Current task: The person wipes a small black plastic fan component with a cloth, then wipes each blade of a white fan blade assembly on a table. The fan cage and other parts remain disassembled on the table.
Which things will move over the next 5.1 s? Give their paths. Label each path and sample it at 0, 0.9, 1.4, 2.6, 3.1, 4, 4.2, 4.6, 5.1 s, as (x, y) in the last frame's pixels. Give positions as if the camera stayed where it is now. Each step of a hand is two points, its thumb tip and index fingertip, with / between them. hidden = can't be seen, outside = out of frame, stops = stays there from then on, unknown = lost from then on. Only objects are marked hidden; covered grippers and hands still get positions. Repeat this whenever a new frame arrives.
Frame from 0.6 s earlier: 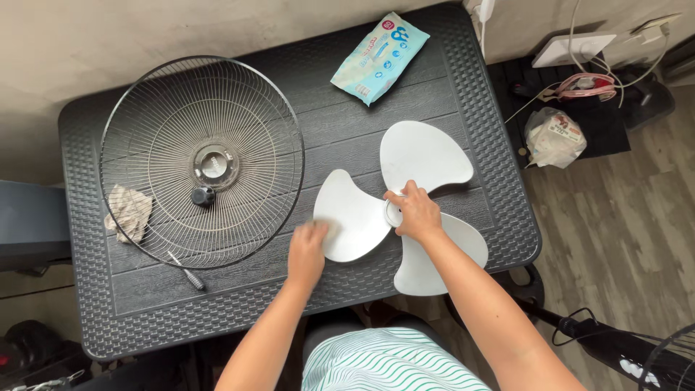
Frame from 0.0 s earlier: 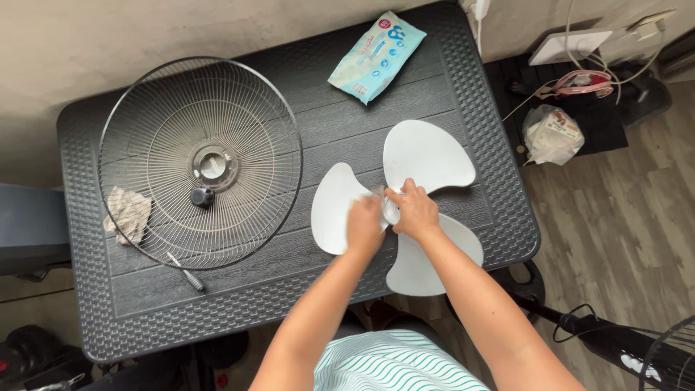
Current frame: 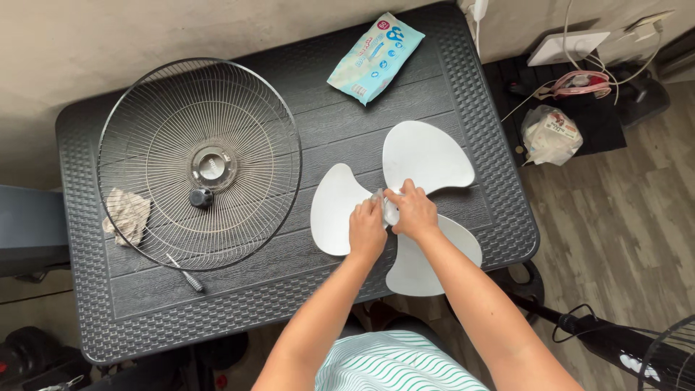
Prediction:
small grayish wet wipe: (380, 202) (370, 210) (301, 245) (383, 190) (332, 212) (384, 213) (350, 234) (342, 225) (366, 208)
left hand: (376, 217)/(379, 196) (364, 226)/(370, 208) (303, 249)/(308, 244) (379, 208)/(389, 191) (325, 230)/(329, 213) (381, 225)/(379, 220) (342, 240)/(341, 227) (341, 236)/(347, 225) (372, 215)/(378, 207)
right hand: (399, 230)/(385, 193) (400, 227)/(387, 193) (381, 217)/(398, 184) (401, 226)/(396, 189) (406, 227)/(395, 188) stops

